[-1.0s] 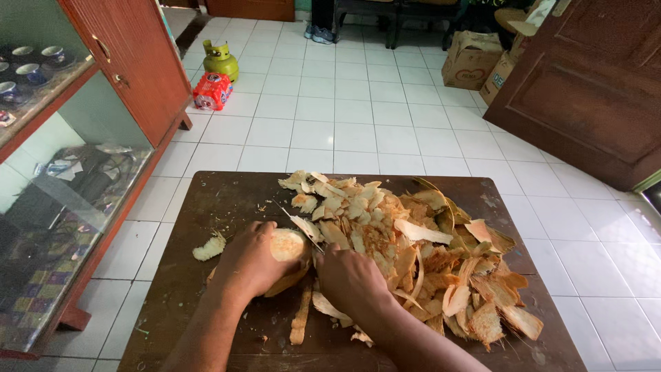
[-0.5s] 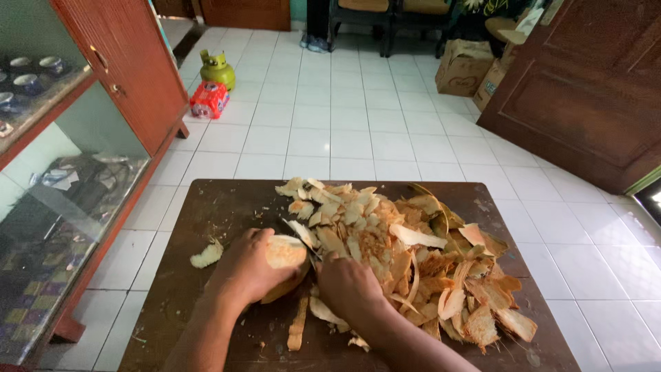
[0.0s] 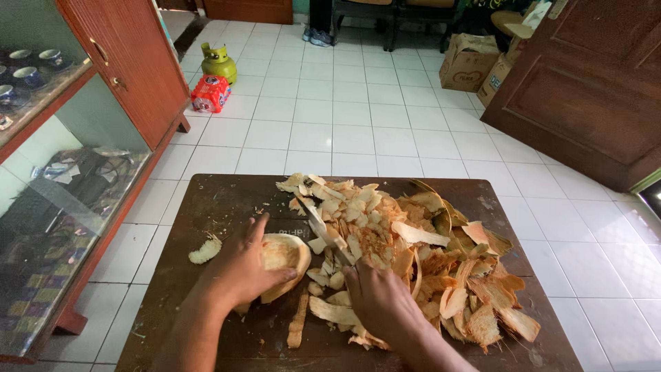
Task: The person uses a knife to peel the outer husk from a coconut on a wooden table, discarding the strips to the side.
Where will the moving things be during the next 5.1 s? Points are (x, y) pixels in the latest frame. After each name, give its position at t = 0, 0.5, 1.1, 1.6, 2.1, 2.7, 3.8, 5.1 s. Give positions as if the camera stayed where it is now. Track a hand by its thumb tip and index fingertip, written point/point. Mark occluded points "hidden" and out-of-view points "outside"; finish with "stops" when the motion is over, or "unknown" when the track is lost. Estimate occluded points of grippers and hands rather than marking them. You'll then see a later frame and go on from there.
partly peeled coconut: (280, 262) (277, 265) (282, 266) (282, 265) (281, 264) (282, 264) (278, 263) (232, 270)
kitchen knife: (333, 238) (310, 254) (312, 253) (319, 243) (316, 260) (312, 256) (319, 259) (341, 245)
left hand: (294, 275)/(259, 214) (293, 279)/(257, 234) (297, 283)/(259, 241) (298, 281)/(257, 227) (296, 280)/(260, 235) (294, 279)/(259, 237) (292, 278)/(262, 231) (309, 248)/(302, 214)
right hand: (347, 280)/(352, 278) (324, 295)/(336, 281) (326, 282)/(335, 271) (337, 272)/(343, 283) (339, 295)/(337, 280) (320, 286)/(340, 271) (339, 298)/(352, 296) (352, 275)/(362, 273)

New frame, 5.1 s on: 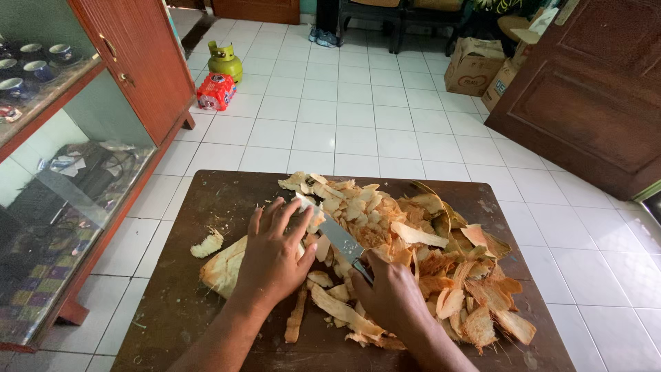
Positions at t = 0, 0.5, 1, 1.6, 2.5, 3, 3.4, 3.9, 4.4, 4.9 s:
partly peeled coconut: (236, 263) (265, 263) (267, 258) (270, 258) (265, 261) (266, 259) (270, 261) (271, 261) (272, 261) (267, 255)
kitchen knife: (344, 243) (347, 231) (336, 246) (302, 246) (299, 248) (311, 243) (311, 247) (297, 243) (300, 245) (310, 241)
left hand: (312, 245)/(306, 211) (292, 240)/(294, 226) (290, 256)/(255, 221) (282, 274)/(250, 222) (278, 280)/(255, 230) (277, 277)/(249, 226) stops
right hand: (354, 273)/(364, 271) (363, 270)/(366, 264) (345, 281)/(346, 286) (324, 296)/(314, 263) (310, 286)/(308, 255) (326, 283)/(320, 255) (325, 292)/(323, 254) (308, 287)/(306, 251) (321, 295)/(307, 252) (328, 291)/(324, 250)

